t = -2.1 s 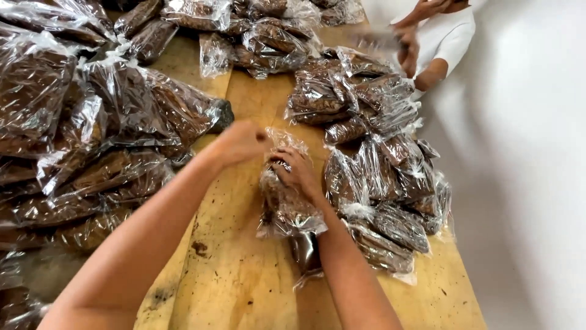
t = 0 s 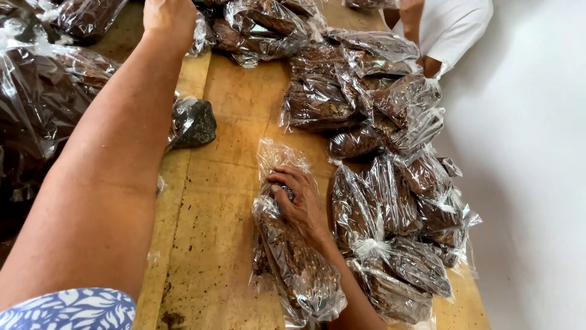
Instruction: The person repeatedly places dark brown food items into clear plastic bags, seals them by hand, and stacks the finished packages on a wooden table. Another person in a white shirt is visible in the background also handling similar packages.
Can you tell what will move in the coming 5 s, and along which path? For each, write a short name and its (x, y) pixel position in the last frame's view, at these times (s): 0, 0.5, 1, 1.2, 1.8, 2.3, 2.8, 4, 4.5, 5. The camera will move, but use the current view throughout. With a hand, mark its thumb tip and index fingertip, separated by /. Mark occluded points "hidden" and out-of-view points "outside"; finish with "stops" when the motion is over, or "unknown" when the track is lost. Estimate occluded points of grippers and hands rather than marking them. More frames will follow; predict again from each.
clear bag of dark brown food: hidden hidden (370, 279) hidden outside (216, 290) (204, 303) hidden outside outside
clear bag of dark brown food: (293, 249) (292, 239) (292, 233) (283, 264) outside outside outside (293, 226) hidden hidden
clear bag of dark brown food: (307, 319) (307, 319) (307, 319) (307, 319) (307, 319) (307, 319) (307, 319) (344, 255) (344, 284) (344, 284)
right hand: (275, 189)/(269, 180) (277, 186)/(272, 178) (293, 180)/(289, 171) (320, 187)/(299, 184) (380, 251)/(353, 217) (270, 267)/(271, 230) (264, 260)/(267, 221) (269, 277)/(259, 251) (277, 215)/(281, 206) (248, 205)/(253, 208)

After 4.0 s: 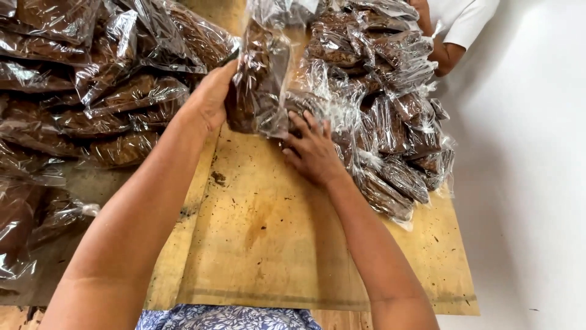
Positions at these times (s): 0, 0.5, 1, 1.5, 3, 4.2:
clear bag of dark brown food: (258, 81) (259, 154) (254, 167) (256, 169) (295, 162) (305, 158)
left hand: (245, 62)/(251, 79) (265, 137)/(262, 134) (278, 170)/(276, 140) (282, 170)/(277, 141) (317, 130)/(324, 136) (319, 119)/(322, 125)
right hand: (284, 151)/(278, 131) (292, 100)/(295, 102) (271, 109)/(274, 116) (270, 114)/(272, 125) (328, 77)/(301, 60) (300, 70)/(282, 93)

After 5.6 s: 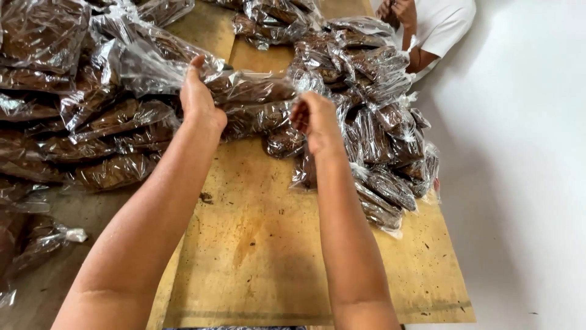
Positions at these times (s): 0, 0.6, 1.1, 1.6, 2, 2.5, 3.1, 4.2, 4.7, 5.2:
clear bag of dark brown food: (249, 89) (241, 95) (259, 175) (260, 186) (262, 182) (270, 193) (244, 159) (234, 78) (254, 87) (249, 126)
left hand: (194, 68)/(206, 56) (206, 43)/(217, 45) (291, 132)/(296, 121) (287, 156)/(292, 153) (287, 149)/(293, 138) (295, 141)/(289, 166) (281, 109)/(292, 121) (188, 42)/(199, 41) (203, 68)/(213, 58) (240, 55)/(252, 68)
right hand: (299, 98)/(294, 103) (307, 119)/(304, 126) (267, 124)/(261, 121) (284, 82)/(261, 85) (253, 144)/(248, 116) (274, 101)/(268, 108) (274, 117)/(245, 82) (287, 106)/(283, 115) (311, 75)/(312, 92) (305, 122)/(302, 127)

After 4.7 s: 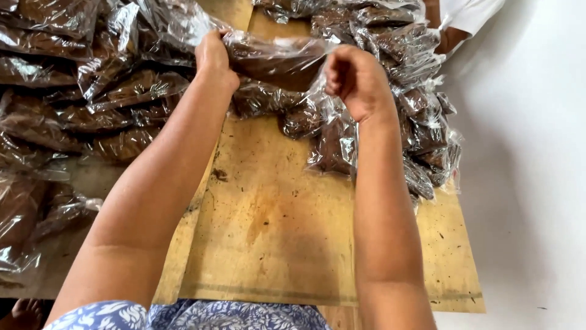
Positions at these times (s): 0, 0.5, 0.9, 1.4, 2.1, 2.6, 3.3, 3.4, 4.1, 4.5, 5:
clear bag of dark brown food: (273, 62) (267, 103) (272, 149) (274, 172) (268, 178) (242, 168) (308, 114) (306, 116) (287, 133) (278, 104) (280, 100)
left hand: (220, 41)/(231, 30) (261, 25)/(273, 41) (294, 89)/(308, 97) (315, 138)/(314, 143) (307, 133)/(304, 161) (295, 152)/(298, 151) (320, 87)/(310, 99) (331, 79)/(320, 98) (282, 111)/(286, 105) (286, 82)/(282, 75) (284, 76)/(286, 72)
right hand: (335, 50)/(335, 69) (325, 101)/(322, 107) (280, 82)/(267, 88) (290, 71)/(277, 83) (314, 97)/(290, 70) (302, 134)/(274, 114) (338, 105)/(325, 122) (342, 109)/(326, 123) (287, 103)/(289, 104) (284, 87)/(293, 78) (281, 86)/(285, 82)

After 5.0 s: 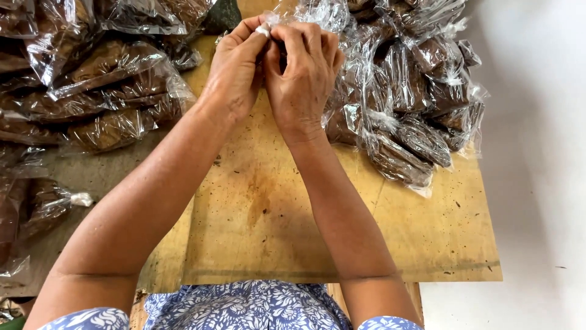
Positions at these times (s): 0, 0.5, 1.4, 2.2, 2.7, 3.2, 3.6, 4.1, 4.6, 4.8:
clear bag of dark brown food: (270, 60) (288, 72) (259, 94) (200, 34) hidden hidden hidden hidden hidden hidden
clear bag of dark brown food: (253, 53) (253, 53) (253, 53) (253, 53) (253, 53) (253, 53) (256, 60) (252, 59) (244, 62) (236, 65)
left hand: (272, 28)/(274, 22) (285, 37)/(284, 39) (281, 42)/(285, 18) outside unknown
right hand: (268, 41)/(273, 35) (292, 39)/(291, 36) (304, 38)/(302, 34) (265, 81)/(259, 75) (242, 110)/(244, 104) (243, 111)/(244, 106) (249, 110)/(248, 99) (248, 112)/(251, 113) (262, 102)/(261, 100) (274, 98)/(274, 91)

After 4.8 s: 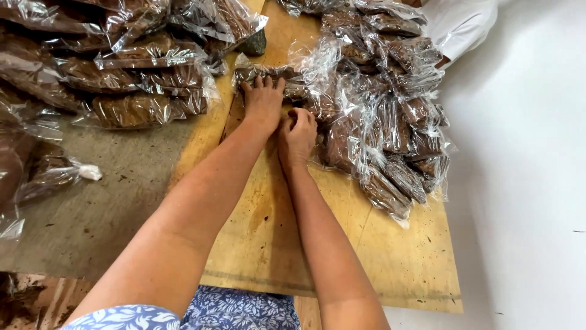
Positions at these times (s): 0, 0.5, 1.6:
clear bag of dark brown food: (272, 84) (273, 85) (271, 137)
left hand: (271, 104)/(281, 85) (270, 102)/(279, 87) (274, 96)/(271, 97)
right hand: (290, 120)/(290, 115) (293, 120)/(292, 115) (271, 118)/(279, 98)

